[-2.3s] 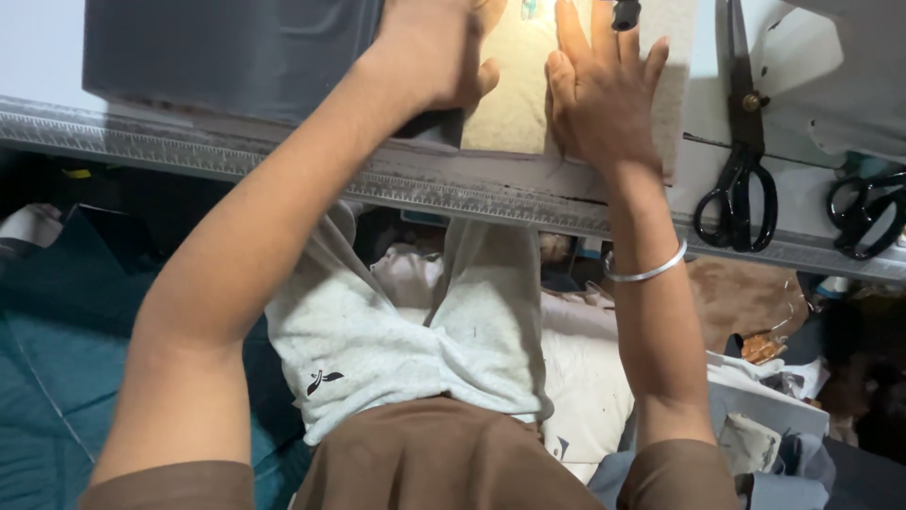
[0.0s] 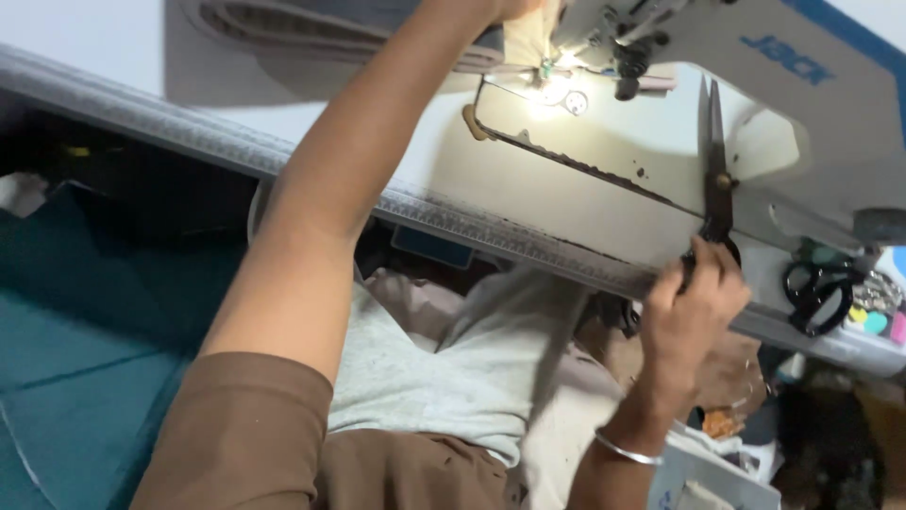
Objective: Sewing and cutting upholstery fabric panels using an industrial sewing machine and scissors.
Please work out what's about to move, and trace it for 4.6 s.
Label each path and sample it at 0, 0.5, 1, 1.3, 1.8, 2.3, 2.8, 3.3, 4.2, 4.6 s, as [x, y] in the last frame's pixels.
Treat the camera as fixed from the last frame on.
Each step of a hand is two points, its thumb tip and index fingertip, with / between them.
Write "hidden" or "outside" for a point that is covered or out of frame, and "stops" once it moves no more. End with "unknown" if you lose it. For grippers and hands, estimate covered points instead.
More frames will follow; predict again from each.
grey and beige padded fabric panel: hidden hidden [187, 29] [163, 37] [167, 61] [150, 41] [139, 8] [185, 4] [331, 232] [453, 330]
black-handled tailor's scissors: [718, 198] [729, 224] [575, 297] [444, 271] [418, 175] [485, 332] [710, 239] [713, 220] stops
right hand: [677, 261]/[697, 235] [697, 274]/[728, 275] [592, 373]/[558, 350] [500, 304]/[431, 321] [434, 195]/[402, 217] [527, 396]/[456, 376] [670, 277]/[692, 305] [449, 49]/[465, 6] [473, 405]/[528, 350] [619, 438]/[645, 399]

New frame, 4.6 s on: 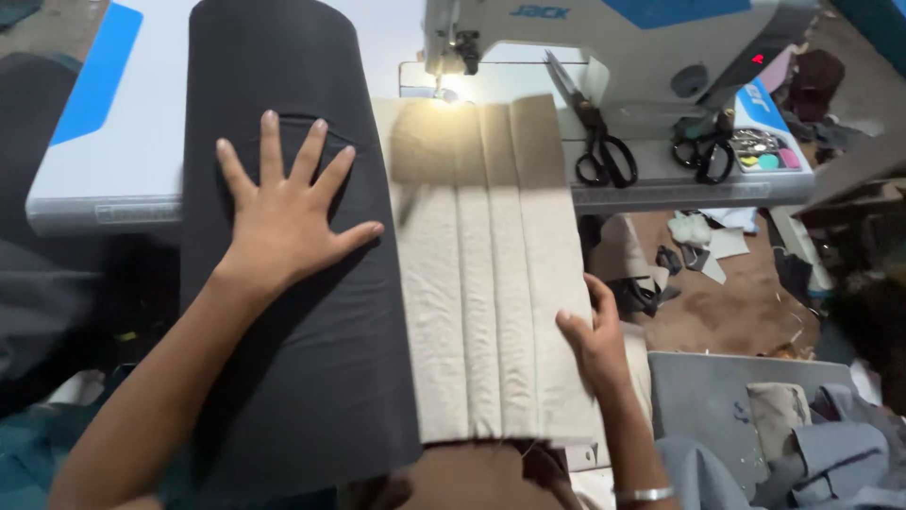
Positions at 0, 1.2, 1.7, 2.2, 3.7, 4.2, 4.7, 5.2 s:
grey and beige padded fabric panel: [368, 255] [375, 215] [348, 269] hidden [412, 198] [381, 227] [388, 259] [394, 250]
black-handled tailor's scissors: [593, 127] [593, 127] [593, 127] [593, 127] [684, 170] [714, 153] stops
black-handled tailor's scissors: [705, 146] [651, 121] [703, 237] [696, 390] hidden hidden [666, 333] [666, 333]
left hand: [374, 230]/[344, 147] [345, 215]/[337, 147] [270, 251]/[273, 262] unknown
right hand: [566, 314]/[581, 278] [652, 121]/[662, 119] [690, 231]/[726, 204] [702, 444]/[689, 410] [704, 140]/[724, 147] [518, 121]/[519, 101] [457, 134]/[465, 103] [464, 133]/[470, 98]

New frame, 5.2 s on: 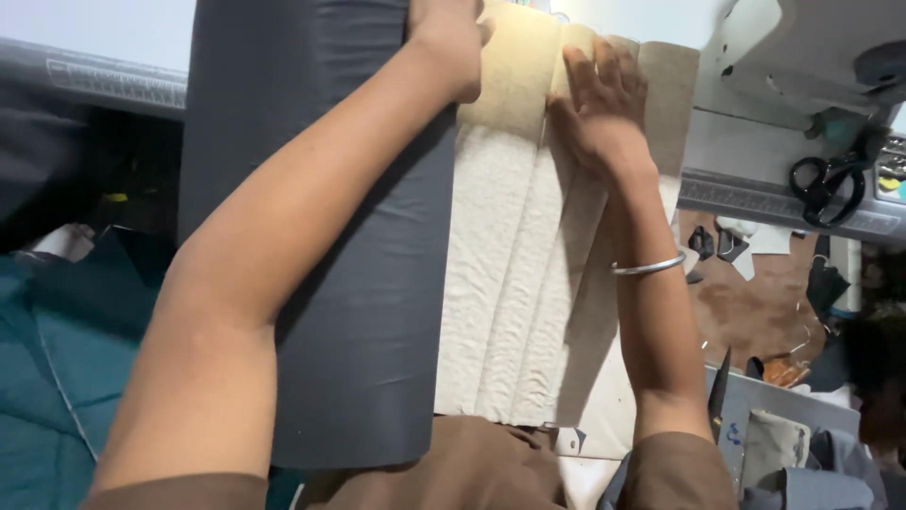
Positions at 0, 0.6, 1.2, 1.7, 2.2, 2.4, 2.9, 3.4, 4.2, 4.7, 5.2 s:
grey and beige padded fabric panel: [425, 227] [433, 208] [427, 221] [424, 214] [422, 213] [426, 209] [421, 221] [427, 217] [413, 226] [425, 213] [422, 213]
left hand: [461, 82]/[479, 28] [490, 88]/[464, 48] [496, 120]/[489, 35] [495, 124]/[485, 44] [489, 124]/[481, 64] [490, 125]/[484, 48] [509, 104]/[495, 47] [507, 84]/[497, 22] [461, 88]/[456, 63] [460, 83]/[459, 52] [461, 78]/[454, 59]
right hand: [547, 99]/[567, 49] [527, 33]/outside [535, 30]/[548, 7] outside outside outside [551, 72]/[557, 31] [551, 74]/[552, 34] [559, 68]/[553, 48] [569, 53]/[562, 63] [569, 44]/[564, 48]

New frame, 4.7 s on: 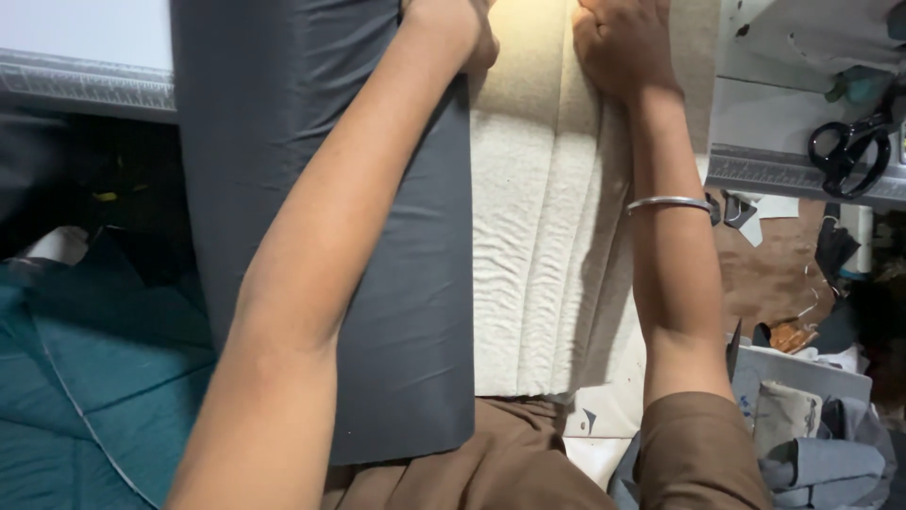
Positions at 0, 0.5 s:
right hand: [597, 19]/[588, 30] [593, 7]/[587, 12]

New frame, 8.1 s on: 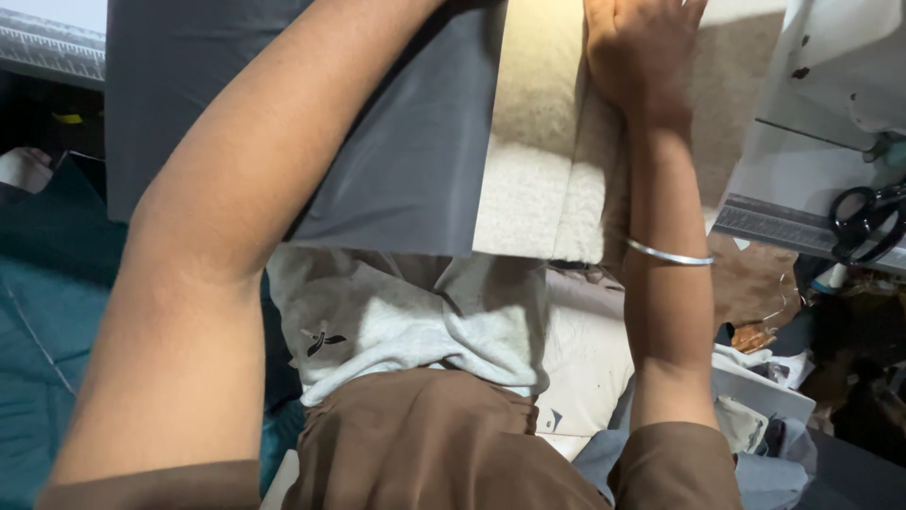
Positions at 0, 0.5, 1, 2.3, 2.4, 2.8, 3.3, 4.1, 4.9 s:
grey and beige padded fabric panel: [453, 120] [449, 92] [444, 59] [426, 69] [427, 64] outside outside outside [416, 13]

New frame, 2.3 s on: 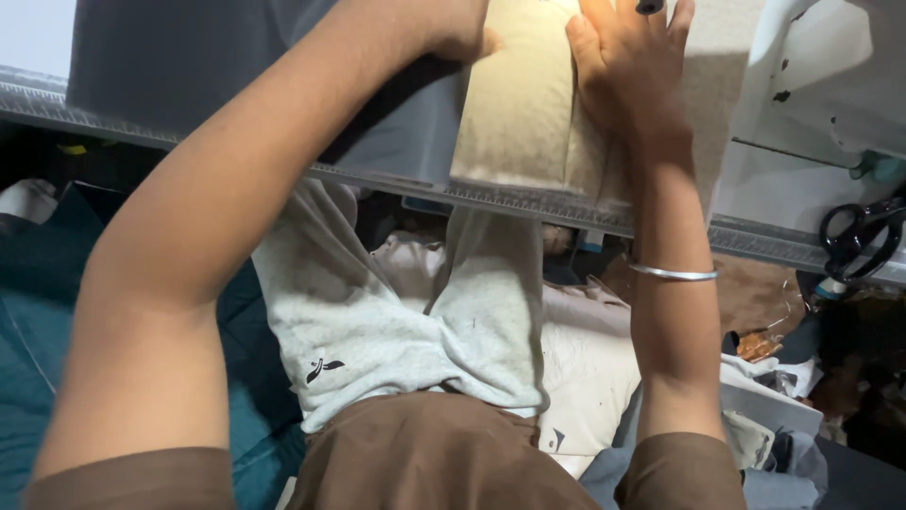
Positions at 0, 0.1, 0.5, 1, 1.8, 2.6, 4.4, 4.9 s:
grey and beige padded fabric panel: [418, 92] [418, 87] outside outside [407, 18] [405, 40] outside hidden
right hand: [580, 25]/[583, 3] [577, 15]/[579, 11] [535, 70]/[536, 16] [560, 87]/[561, 46] [543, 82]/[554, 24] [555, 41]/outside [609, 62]/outside [643, 172]/[667, 135]

